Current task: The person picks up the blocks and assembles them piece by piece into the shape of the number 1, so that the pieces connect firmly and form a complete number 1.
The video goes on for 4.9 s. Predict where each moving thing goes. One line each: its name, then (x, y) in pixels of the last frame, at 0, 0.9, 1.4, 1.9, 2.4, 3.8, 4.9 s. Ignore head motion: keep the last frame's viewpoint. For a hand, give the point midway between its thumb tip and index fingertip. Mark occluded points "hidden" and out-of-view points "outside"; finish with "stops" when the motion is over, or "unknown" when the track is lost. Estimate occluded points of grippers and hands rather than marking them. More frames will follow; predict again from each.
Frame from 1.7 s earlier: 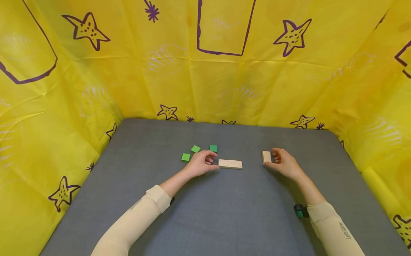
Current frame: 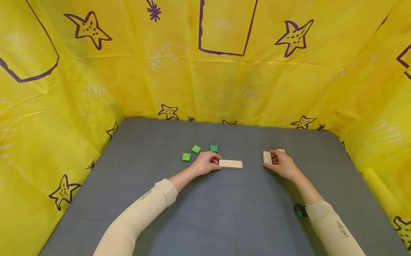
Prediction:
pale wide wooden block: (231, 164) (229, 167) (228, 175) (228, 187) (228, 196) (227, 204) (228, 204)
left hand: (220, 165) (217, 169) (217, 176) (216, 188) (215, 198) (214, 206) (214, 207)

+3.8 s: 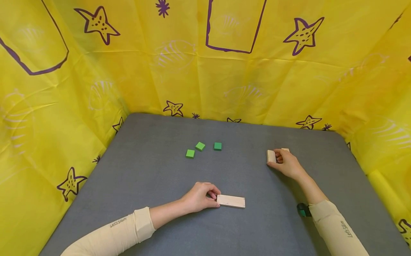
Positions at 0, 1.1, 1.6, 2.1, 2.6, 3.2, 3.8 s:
short wooden block: (271, 156) (271, 157) (269, 158) (261, 159) (254, 163) (245, 168) (235, 178)
right hand: (270, 158) (271, 158) (268, 160) (261, 161) (254, 165) (245, 171) (234, 182)

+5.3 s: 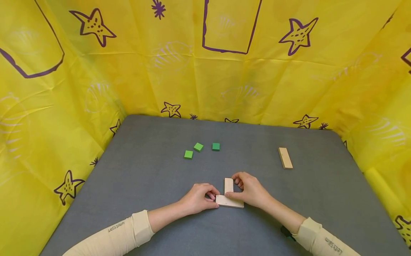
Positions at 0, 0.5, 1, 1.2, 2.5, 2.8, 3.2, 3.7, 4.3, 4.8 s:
right hand: (227, 190) (229, 188) (229, 188) (230, 186) (242, 174) (246, 170) (251, 166) (260, 161) (268, 157) (275, 154)

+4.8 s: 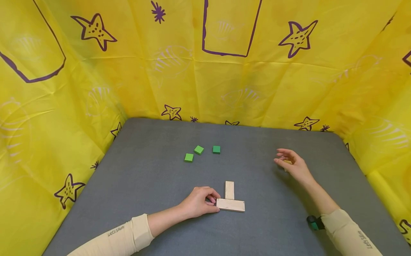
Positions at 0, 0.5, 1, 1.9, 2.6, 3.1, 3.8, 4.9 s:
right hand: (276, 156) (284, 155) (289, 155) (288, 158) (287, 159) (287, 161) stops

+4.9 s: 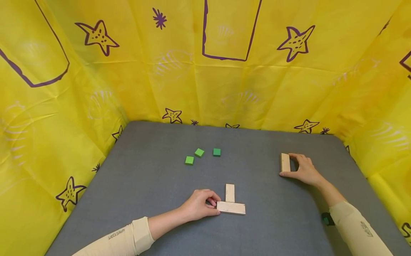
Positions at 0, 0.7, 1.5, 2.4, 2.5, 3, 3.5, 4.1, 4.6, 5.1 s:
long tan wooden block: (285, 163) (283, 161) (275, 160) (260, 163) (257, 164) (249, 168) (241, 170) (234, 171) stops
right hand: (285, 165) (283, 163) (275, 162) (260, 166) (257, 167) (247, 170) (239, 173) (231, 173) stops

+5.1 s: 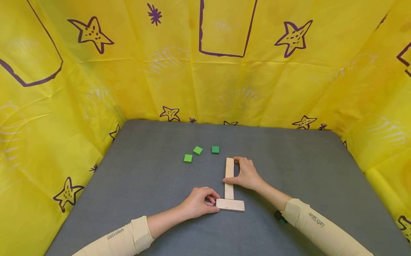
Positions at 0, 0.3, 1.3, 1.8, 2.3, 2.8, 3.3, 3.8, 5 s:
right hand: (227, 171) (226, 171) (227, 169) (227, 169) (228, 168) (229, 165) (230, 162) (228, 156) (221, 149)

